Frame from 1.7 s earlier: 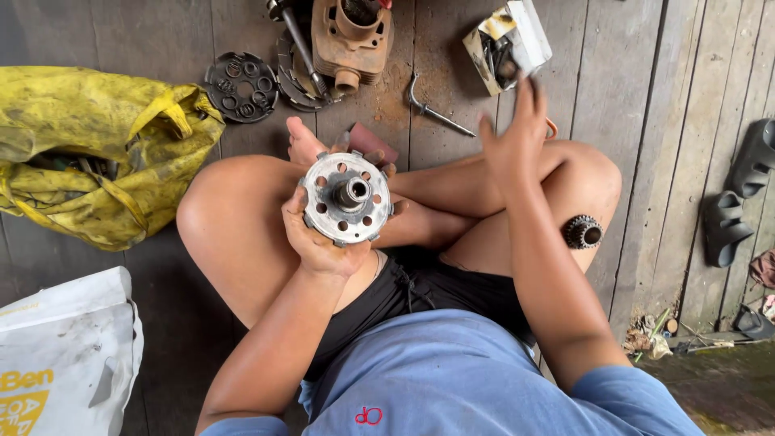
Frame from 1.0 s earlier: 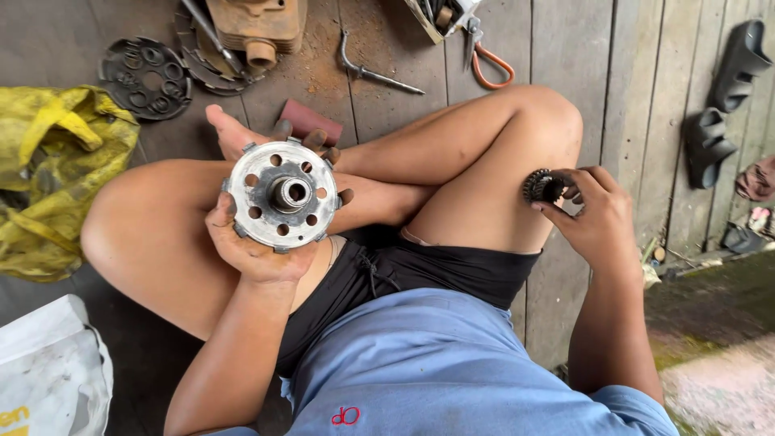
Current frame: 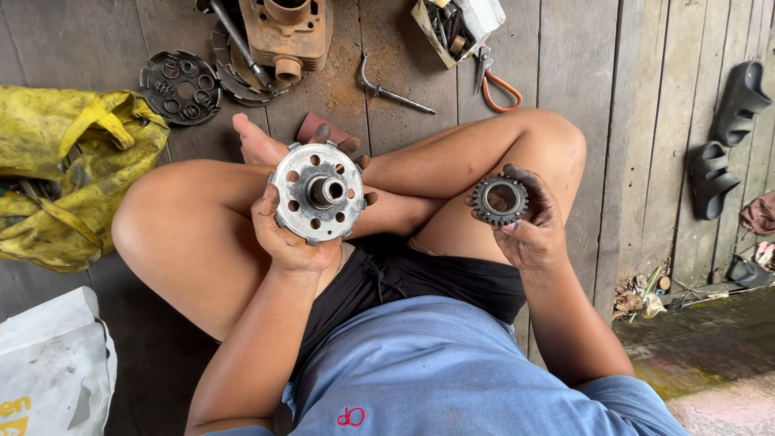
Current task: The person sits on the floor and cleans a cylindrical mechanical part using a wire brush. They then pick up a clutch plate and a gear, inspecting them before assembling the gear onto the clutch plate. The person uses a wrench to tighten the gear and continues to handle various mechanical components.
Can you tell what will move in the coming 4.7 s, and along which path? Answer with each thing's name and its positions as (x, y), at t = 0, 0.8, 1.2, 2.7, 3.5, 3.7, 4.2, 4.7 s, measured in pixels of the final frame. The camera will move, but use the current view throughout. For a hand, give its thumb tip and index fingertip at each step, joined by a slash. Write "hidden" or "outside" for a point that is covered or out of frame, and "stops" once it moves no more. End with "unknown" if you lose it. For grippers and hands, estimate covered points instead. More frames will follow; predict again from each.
round perforated clutch plate: (317, 191) (349, 212) (352, 225) (348, 202) (354, 200) (355, 205) stops
small steel gear: (499, 200) (380, 221) (391, 234) (362, 199) (369, 197) (370, 202) stops
short ribbed metal shaft: hidden hidden hidden hidden hidden hidden (475, 2) (491, 5)
left hand: (263, 180)/(290, 168) (347, 205)/(353, 151) (360, 247)/(363, 161) (338, 191)/(361, 147) (343, 189)/(365, 142) (344, 195)/(365, 148) (345, 185)/(362, 154) (340, 190)/(357, 154)
right hand: (499, 225)/(513, 170) (384, 236)/(385, 204) (396, 245)/(400, 209) outside outside outside/(473, 3) (479, 10)/(491, 4) outside

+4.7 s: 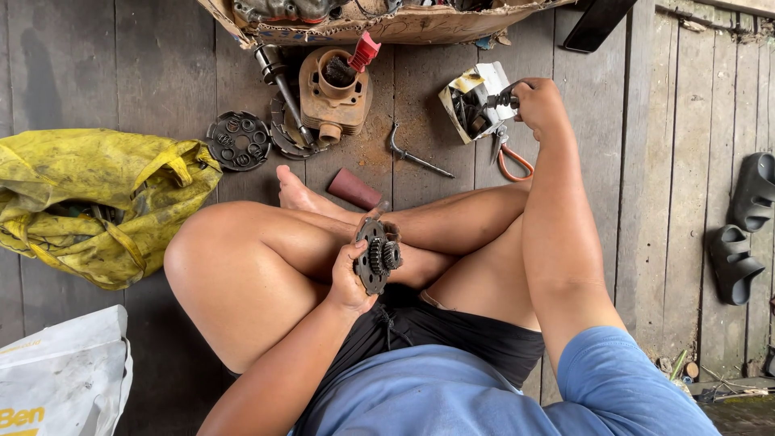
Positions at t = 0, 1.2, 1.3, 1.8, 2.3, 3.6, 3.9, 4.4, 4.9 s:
round perforated clutch plate: (372, 256) (371, 258) (369, 256) (369, 240) (372, 239) (152, 145) (196, 146) (230, 150) (227, 157)
small steel gear: (385, 254) (383, 256) (379, 253) (378, 238) (382, 240) (154, 143) (198, 145) (233, 149) (228, 154)
short ribbed metal shaft: (501, 99) (488, 106) (488, 106) (465, 105) (465, 105) (465, 105) (476, 97) (492, 85) (468, 95)
left hand: (363, 238)/(380, 209) (356, 242)/(381, 207) (349, 239)/(375, 204) (342, 225)/(371, 196) (338, 229)/(370, 195) (98, 144)/(102, 142) (161, 135)/(165, 133) (208, 145)/(203, 135) (185, 141)/(162, 123)
right hand: (520, 91)/(508, 92) (506, 105)/(500, 92) (506, 106)/(503, 93) (499, 83)/(506, 76) (394, 261)/(390, 237) (481, 128)/(483, 116) (466, 113)/(466, 116) (504, 87)/(508, 80) (498, 107)/(500, 84)

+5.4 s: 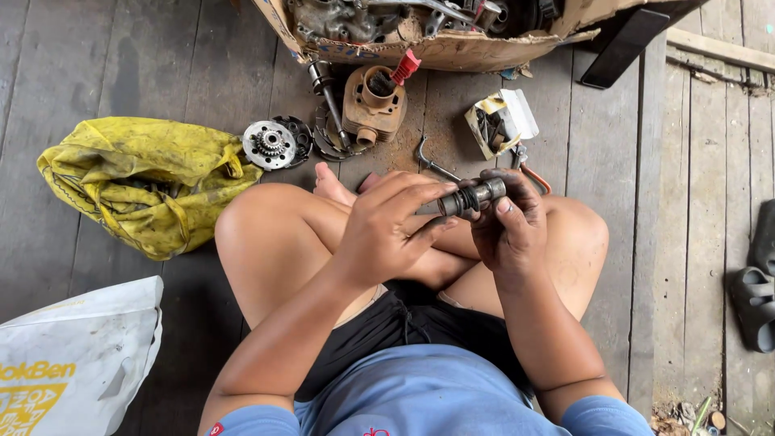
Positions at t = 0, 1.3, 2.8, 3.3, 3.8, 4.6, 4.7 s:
short ribbed metal shaft: (471, 196) (404, 213) (407, 215) (397, 208) (385, 196) (349, 172) (345, 157)
bent metal wrench: (434, 167) (434, 167) (434, 167) (434, 167) (438, 172) (511, 118) (505, 121)
left hand: (452, 217)/(452, 189) (405, 226)/(401, 222) (416, 223)/(403, 223) (408, 215)/(390, 221) (394, 212)/(385, 201) (368, 171)/(356, 178) (364, 158)/(352, 164)
right hand: (505, 201)/(494, 177) (504, 132)/(511, 124) (518, 135)/(517, 131) (502, 162)/(504, 148) (451, 190)/(460, 180) (514, 146)/(528, 143) (508, 148)/(526, 145)

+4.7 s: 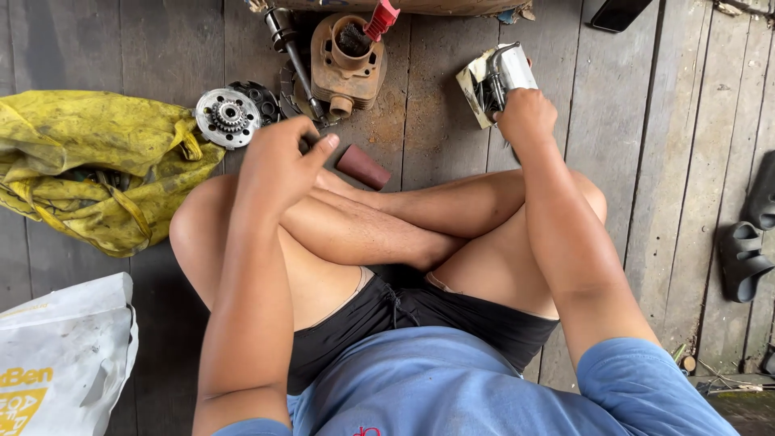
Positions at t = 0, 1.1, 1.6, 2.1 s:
short ribbed metal shaft: (310, 142) (516, 131) (494, 174) (473, 192)
red-handled wire brush: (379, 21) (475, 103) (509, 139) (470, 146)
rusty engine cylinder block: (348, 62) (363, 68) (406, 87) (414, 106)
left hand: (333, 143)/(319, 149) (380, 74)/(358, 32) (424, 94)/(400, 47) (413, 125)/(420, 71)
right hand: (499, 113)/(519, 110) (532, 96)/(532, 84) (500, 181)/(490, 161) (480, 174)/(478, 141)

